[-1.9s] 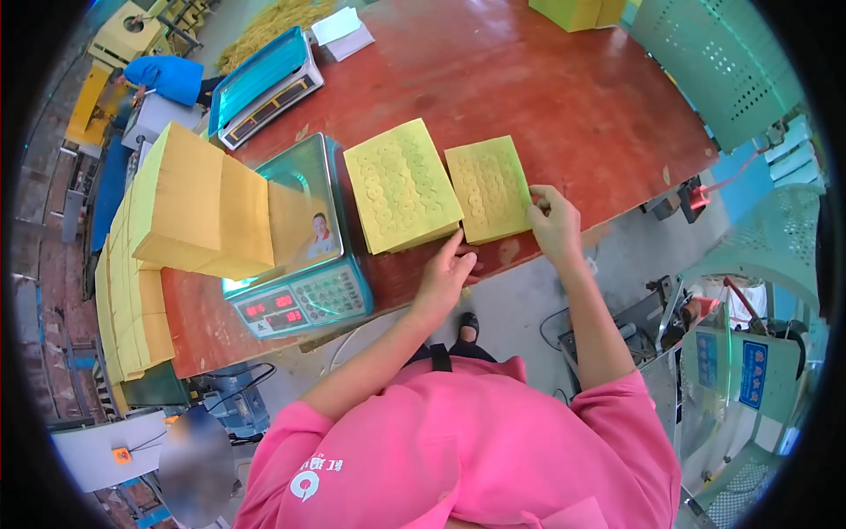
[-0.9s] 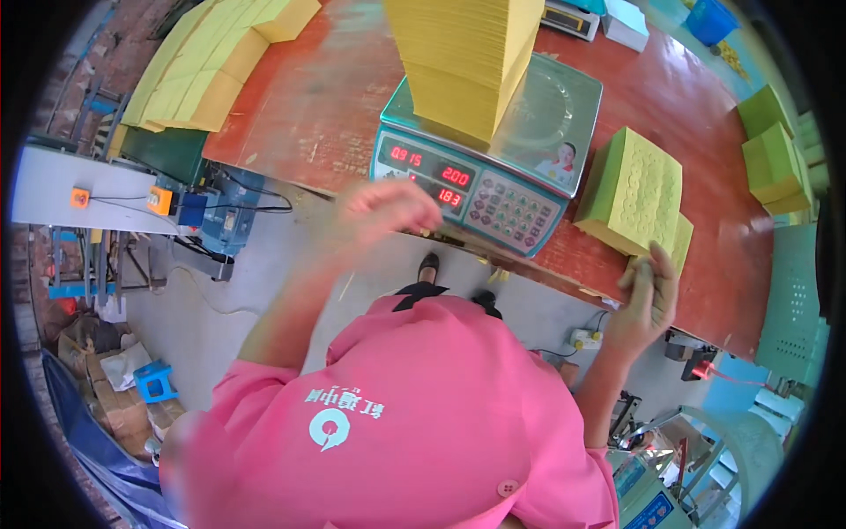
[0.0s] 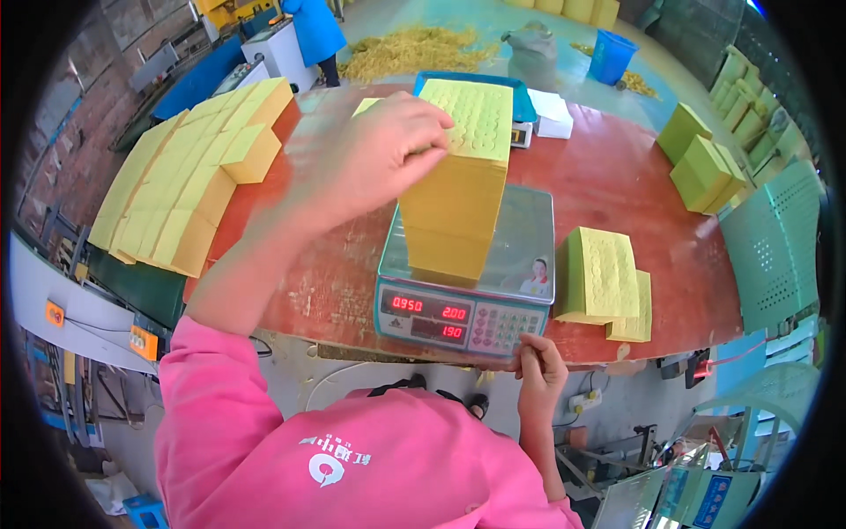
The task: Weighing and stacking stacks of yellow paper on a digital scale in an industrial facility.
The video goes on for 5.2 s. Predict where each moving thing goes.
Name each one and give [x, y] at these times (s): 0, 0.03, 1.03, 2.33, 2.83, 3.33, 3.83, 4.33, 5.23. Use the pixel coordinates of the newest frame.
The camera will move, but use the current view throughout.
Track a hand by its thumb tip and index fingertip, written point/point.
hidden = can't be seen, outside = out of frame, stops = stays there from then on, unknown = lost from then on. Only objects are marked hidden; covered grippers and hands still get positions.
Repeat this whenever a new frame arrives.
tall yellow paper stack: [456, 179] [456, 179] [456, 179] [456, 179] [450, 173] [443, 211] [555, 175] [658, 192] [680, 161]
yellow embossed paper sheet: [469, 116] [470, 115] [678, 305] [636, 308] stops
left hand: [435, 152]/[436, 146] [434, 153]/[433, 148] [406, 291]/[408, 262] [319, 217]/[325, 205] [438, 115]/[440, 134] [408, 147]/[420, 167] [477, 104]/[495, 111] [662, 174]/[653, 184] [688, 139]/[680, 144]
right hand: [527, 348]/[523, 338] [527, 348]/[522, 338] [675, 327]/[678, 310] [639, 299]/[635, 279] [501, 196]/[500, 180] [482, 315]/[464, 305] [611, 252]/[586, 243] [671, 225]/[656, 223] [668, 213]/[670, 205]

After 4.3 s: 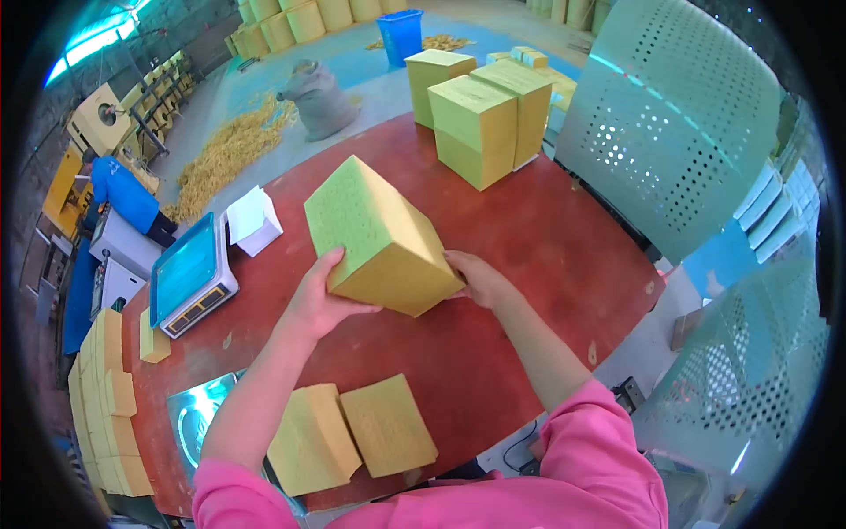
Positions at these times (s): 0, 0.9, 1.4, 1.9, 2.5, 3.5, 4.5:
tall yellow paper stack: [381, 241] [428, 145] [442, 146] stops
yellow paper stack: [120, 393] [120, 393] [120, 393] [120, 393] [114, 400] [167, 445] [169, 448]
left hand: [335, 245]/[359, 243] [409, 114]/[415, 123] [254, 374]/[237, 326] [173, 488]/[171, 471] [120, 419]/[114, 410] [169, 445]/[155, 420] [172, 446]/[176, 426]
right hand: [445, 251]/[429, 257] [458, 216]/[457, 202] [480, 219]/[472, 212] [233, 521]/[219, 513] [218, 507]/[206, 498] [221, 519]/[213, 508] [178, 497]/[167, 463]

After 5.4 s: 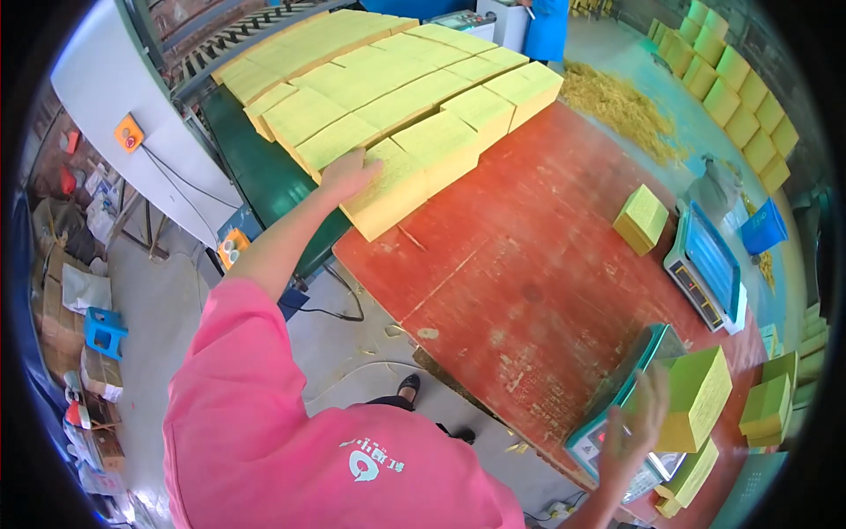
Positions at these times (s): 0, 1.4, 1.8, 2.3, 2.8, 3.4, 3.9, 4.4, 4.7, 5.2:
yellow paper stack: [687, 399] [687, 399] [687, 399] [687, 399] [687, 399] [687, 399] [687, 399] [687, 399] [687, 399] [675, 412]
yellow paper stack: [383, 189] [527, 401] [516, 408] [524, 415] [530, 416] [566, 449] [750, 423] [743, 416] [738, 416] [736, 403]
left hand: [376, 159]/[356, 156] [474, 393]/[476, 374] [484, 413]/[484, 379] [486, 414]/[487, 380] [481, 400]/[487, 382] [481, 433]/[491, 401] [766, 373]/[753, 358] [761, 362]/[738, 350] [750, 349]/[730, 338] [712, 358]/[710, 357]
right hand: [620, 413]/[643, 375] [531, 422]/[562, 394] [547, 432]/[562, 406] [554, 386]/[579, 354] [551, 369]/[559, 349] [566, 470]/[568, 444] [736, 414]/[731, 398] [724, 406]/[717, 396] [720, 410]/[717, 395] [724, 393]/[712, 374]

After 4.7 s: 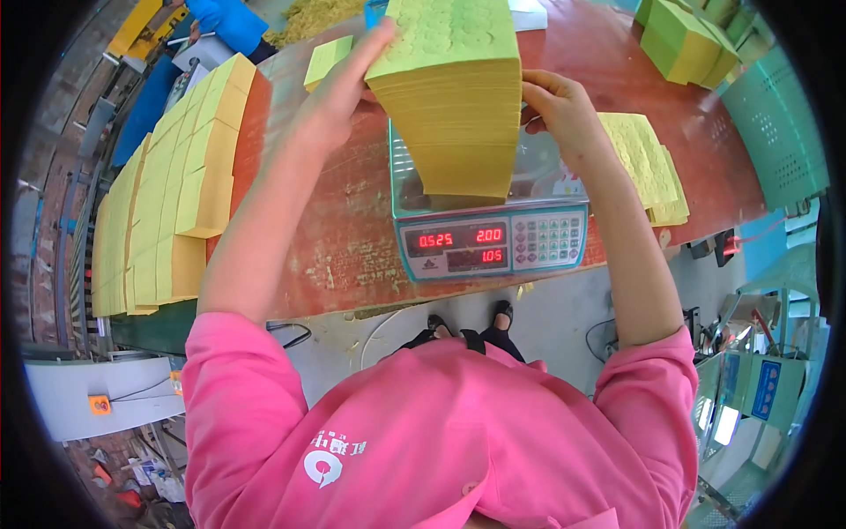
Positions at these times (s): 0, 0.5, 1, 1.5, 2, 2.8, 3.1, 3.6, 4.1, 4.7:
yellow paper stack: [463, 169] [485, 146] stops
yellow paper stack: [449, 69] [482, 62] [501, 44] stops
yellow embossed paper sheet: hidden hidden hidden hidden hidden outside outside [626, 211] [652, 177] [672, 184]
left hand: [382, 27]/[402, 44] [419, 75]/[446, 72] [303, 264]/[311, 254] [326, 281]/[334, 270] [334, 141]/[339, 120] [452, 28]/[449, 23] [464, 47]/[464, 47] [554, 301]/[562, 258] [554, 261]/[552, 231] [401, 278]/[395, 258]
right hand: [516, 86]/[504, 81] [522, 70]/[499, 74] [607, 200]/[588, 182] [600, 233]/[583, 223] [591, 237]/[577, 228] [556, 269]/[543, 262] [561, 265]/[543, 253] [661, 246]/[666, 216] [670, 183]/[665, 163] [692, 172]/[689, 155]

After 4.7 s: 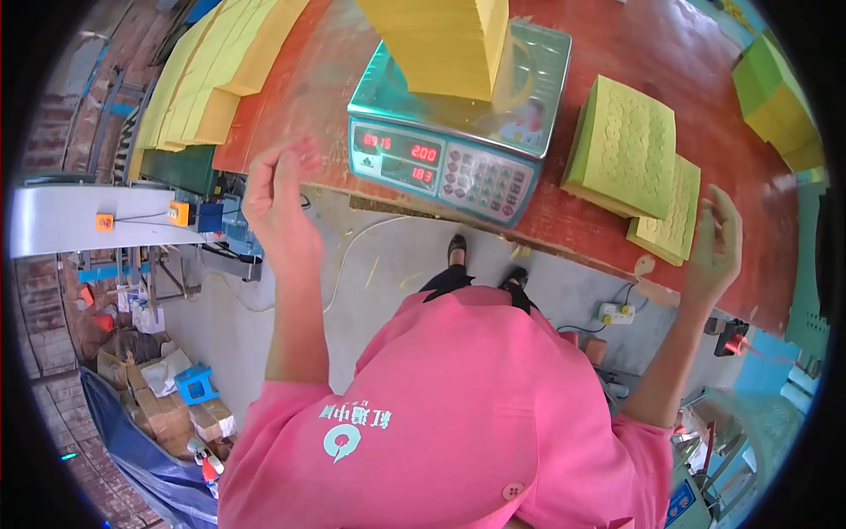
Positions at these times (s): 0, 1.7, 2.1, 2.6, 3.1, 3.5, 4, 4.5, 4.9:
yellow embossed paper sheet: hidden [441, 54] [718, 215] [677, 213] stops
yellow embossed paper sheet: hidden hidden hidden hidden hidden outside outside outside [592, 62]
left hand: [286, 155]/[294, 140] [429, 156]/[430, 144] [380, 130]/[389, 101] [332, 150]/[334, 125] outside outside outside outside [429, 126]/[432, 88]
right hand: [708, 213]/[713, 192] [517, 100]/[509, 69] [720, 240]/[727, 215] [714, 237]/[722, 217] [561, 75]/[562, 49] [531, 9]/[532, 5] [535, 41]/[536, 29] [537, 46]/[540, 28] [632, 151]/[633, 121]

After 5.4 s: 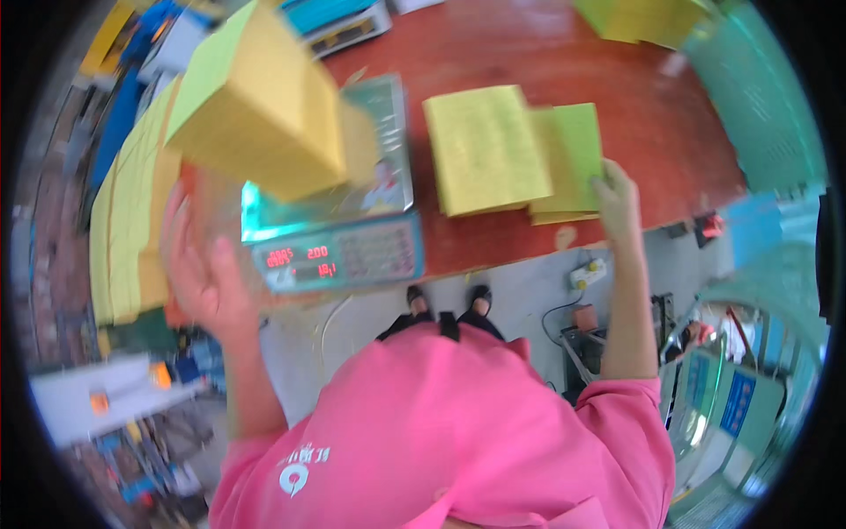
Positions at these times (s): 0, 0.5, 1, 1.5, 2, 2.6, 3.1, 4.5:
yellow paper stack: [301, 148] [301, 148] [305, 159] [313, 196] [412, 82] [583, 27] [596, 15] outside
yellow paper stack: [241, 93] [241, 93] [248, 88] [230, 145] [258, 30] outside outside outside
left hand: [213, 236]/[183, 200] [144, 216]/[139, 194] [198, 76]/[229, 73] [208, 121]/[241, 122] [187, 75]/[226, 55] outside outside [219, 140]/[201, 136]
right hand: [596, 176]/[593, 162] [527, 161]/[518, 130] [327, 73]/[325, 73] [365, 237]/[359, 228] [429, 106]/[421, 108] [583, 30]/[567, 33] [607, 53]/[608, 45] [576, 6]/outside

